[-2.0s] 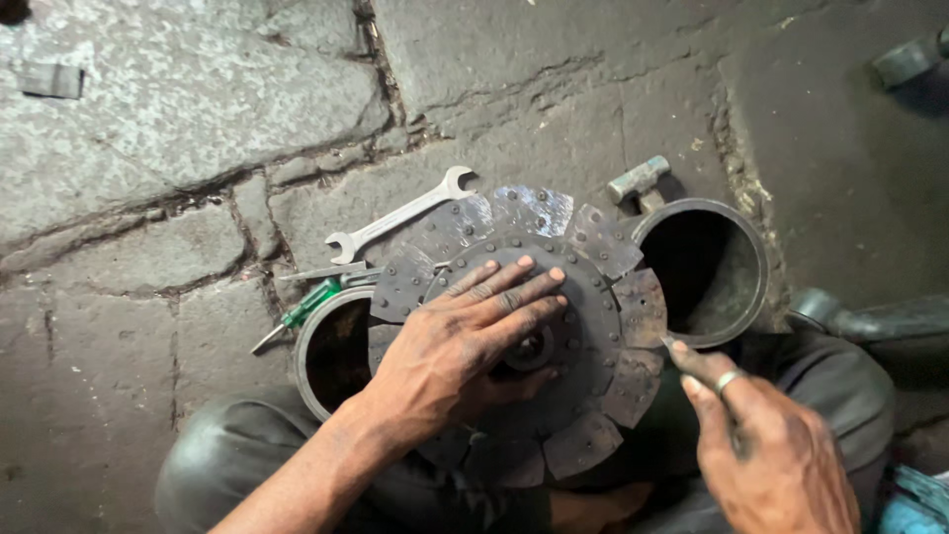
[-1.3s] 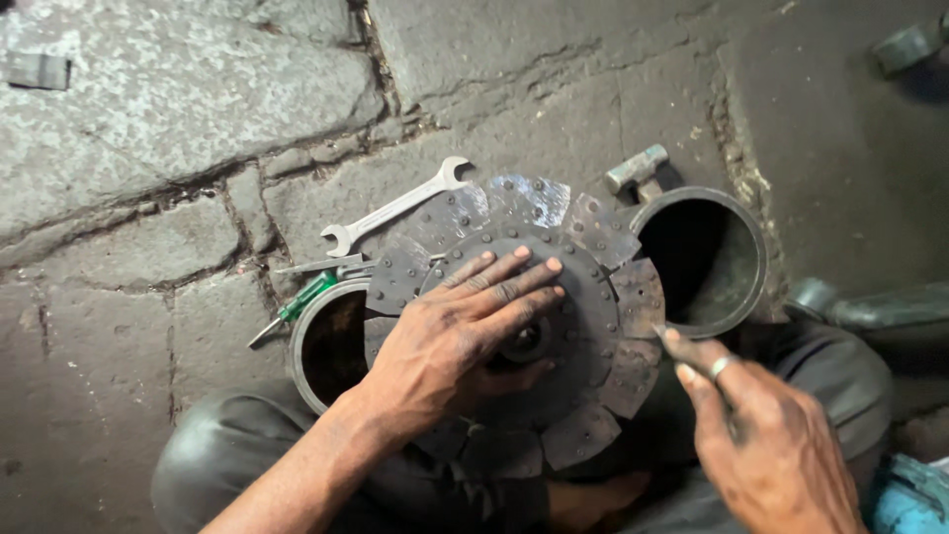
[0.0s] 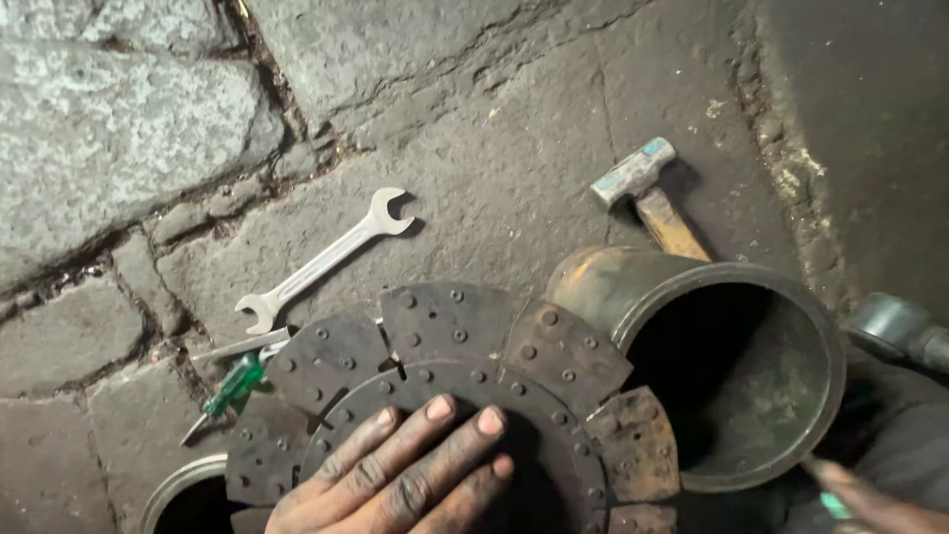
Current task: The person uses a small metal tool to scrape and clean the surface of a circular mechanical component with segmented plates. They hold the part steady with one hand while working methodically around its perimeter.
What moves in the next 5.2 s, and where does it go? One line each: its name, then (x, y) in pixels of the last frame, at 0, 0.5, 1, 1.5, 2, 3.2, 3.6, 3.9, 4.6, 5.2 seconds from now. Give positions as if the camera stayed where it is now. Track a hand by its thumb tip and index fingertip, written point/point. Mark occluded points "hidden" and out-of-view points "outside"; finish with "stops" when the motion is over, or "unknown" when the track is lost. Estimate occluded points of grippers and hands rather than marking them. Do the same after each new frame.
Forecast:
small green-handled metal scraper: (835, 506) (611, 522) (595, 517) (590, 508) (607, 519) outside (624, 525) outside outside outside
left hand: (465, 515)/(497, 463) outside/(489, 450) outside/(493, 453) outside/(498, 453) outside/(502, 458) outside/(502, 452) outside/(506, 448) outside/(502, 447) outside/(508, 440) outside/(507, 443)
right hand: (730, 513)/(711, 472) (622, 527)/(600, 483) outside/(588, 466) outside/(575, 478) outside/(591, 467) (613, 533)/(607, 478) outside/(619, 483) outside/(605, 480) outside/(597, 498) outside/(582, 494)

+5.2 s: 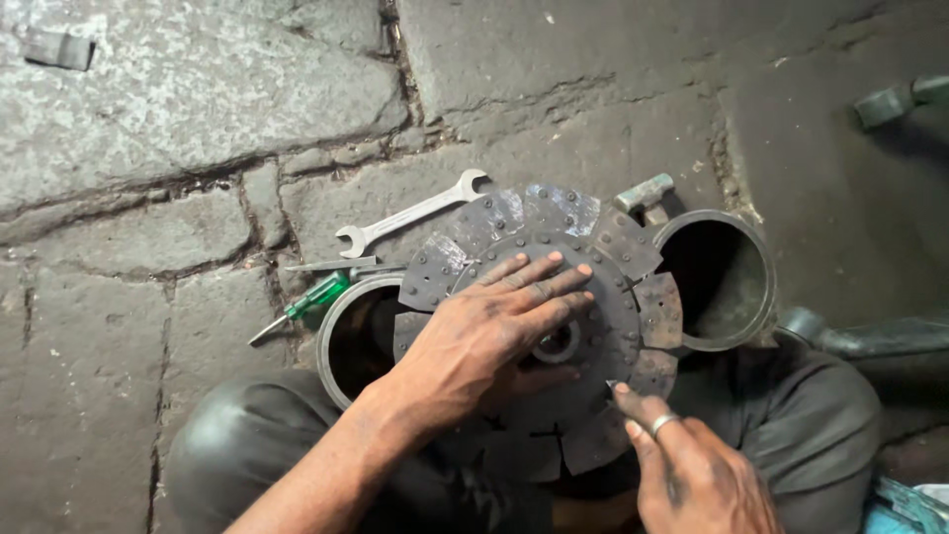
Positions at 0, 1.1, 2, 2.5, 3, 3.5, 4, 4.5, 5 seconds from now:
small green-handled metal scraper: (632, 418) (618, 420) (646, 420) (627, 406) (619, 402) (613, 395) (599, 398) stops
left hand: (563, 374)/(586, 293) (563, 373)/(588, 293) (563, 373)/(591, 285) (564, 365)/(594, 280) (556, 356)/(593, 280) (549, 341)/(595, 279) stops
right hand: (631, 413)/(617, 370) (618, 448)/(608, 395) (686, 456)/(623, 394) (663, 442)/(606, 374) (649, 445)/(611, 383) (626, 424)/(603, 372) (599, 418)/(590, 371) stops

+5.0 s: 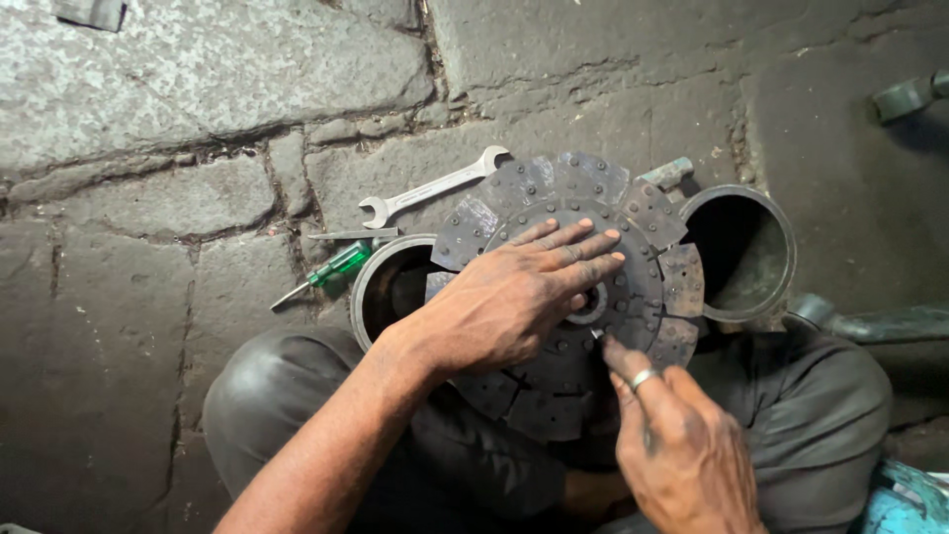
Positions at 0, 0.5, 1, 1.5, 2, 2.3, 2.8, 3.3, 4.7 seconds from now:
small green-handled metal scraper: (615, 369) (613, 386) (612, 394) (611, 396) (625, 379) (623, 390) (623, 397) (621, 392) (618, 384)
right hand: (616, 389)/(609, 343) (620, 401)/(608, 359) (616, 413)/(607, 364) (621, 413)/(609, 370) (625, 402)/(627, 352) (627, 407)/(619, 357) (624, 402)/(618, 360) (616, 397)/(628, 376) (627, 399)/(616, 352)

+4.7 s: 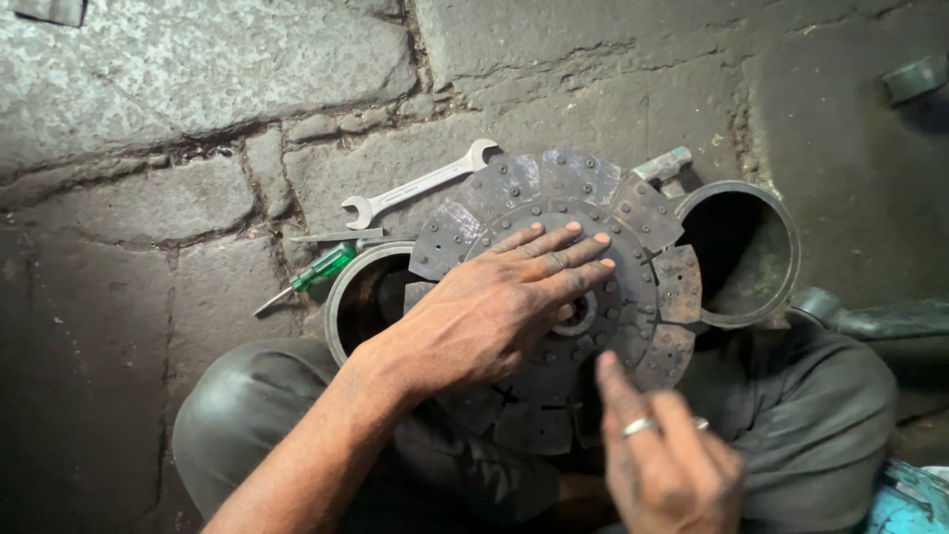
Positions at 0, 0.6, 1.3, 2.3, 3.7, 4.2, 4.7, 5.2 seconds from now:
small green-handled metal scraper: (611, 396) (623, 383) (641, 348) (654, 367) (671, 336) (678, 329) (677, 329) (696, 329)
left hand: (557, 323)/(610, 257) (561, 327)/(610, 260) (570, 334)/(617, 249) (579, 356)/(606, 238) (517, 182)/(481, 185) (509, 175)/(479, 187) stops
right hand: (621, 410)/(607, 363) (629, 404)/(618, 358) (653, 364)/(645, 321) (676, 374)/(636, 328) (698, 361)/(641, 311) (700, 357)/(664, 303) (705, 354)/(667, 308) (717, 359)/(666, 305)

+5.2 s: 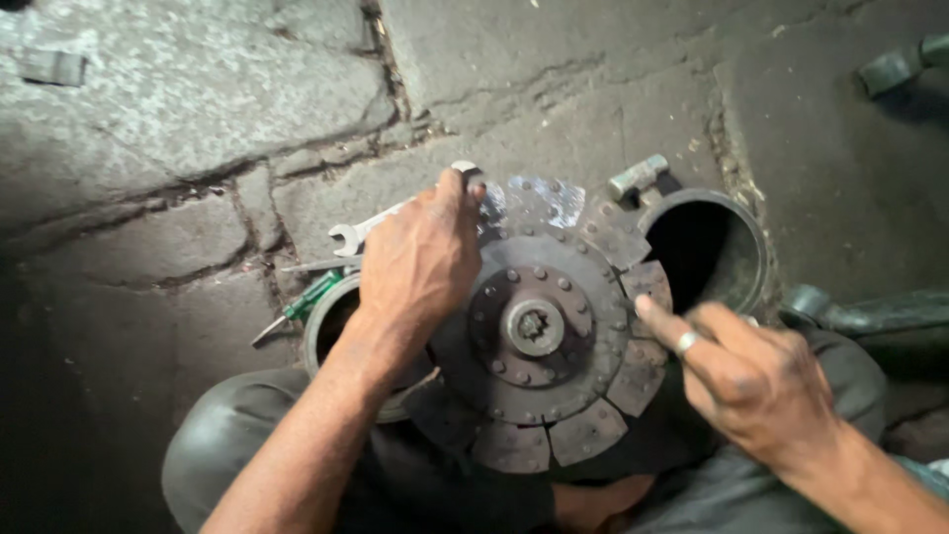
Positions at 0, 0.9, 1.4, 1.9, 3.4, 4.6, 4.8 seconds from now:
right hand: (701, 357)/(643, 305) (698, 358)/(643, 307) (714, 340)/(643, 297) (713, 352)/(640, 293) (706, 363)/(646, 303) stops

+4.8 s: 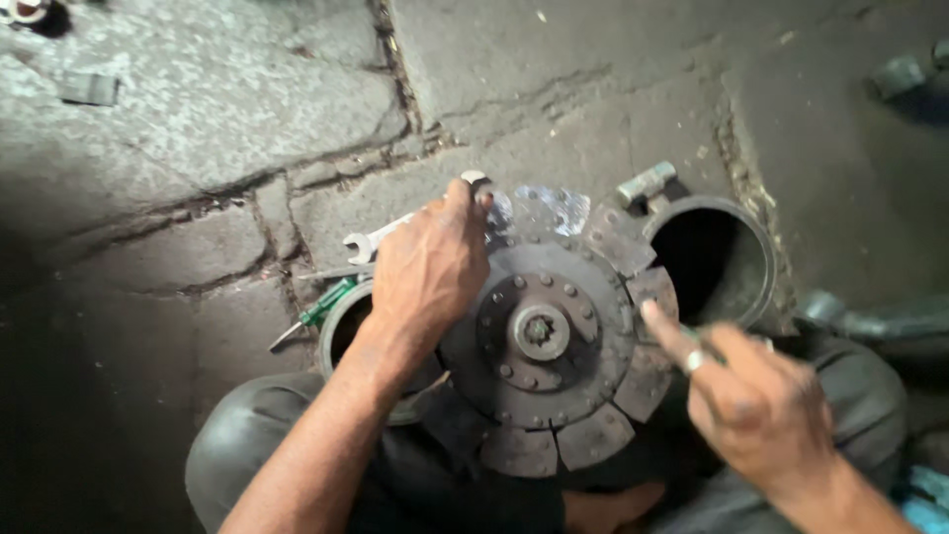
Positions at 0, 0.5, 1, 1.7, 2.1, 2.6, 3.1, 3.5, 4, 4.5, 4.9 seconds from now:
small green-handled metal scraper: (694, 337) (702, 368) (684, 350) (681, 354) (680, 353) (673, 362) (715, 369) (668, 418) (660, 417) (645, 378) (645, 367)
right hand: (707, 370)/(646, 315) (692, 388)/(644, 317) (694, 403)/(645, 317) (689, 406)/(644, 318) (669, 404)/(640, 314) (667, 410)/(633, 317) (722, 403)/(709, 334) (674, 431)/(663, 403) (647, 415)/(645, 391) (658, 403)/(631, 356) (663, 409)/(636, 364)

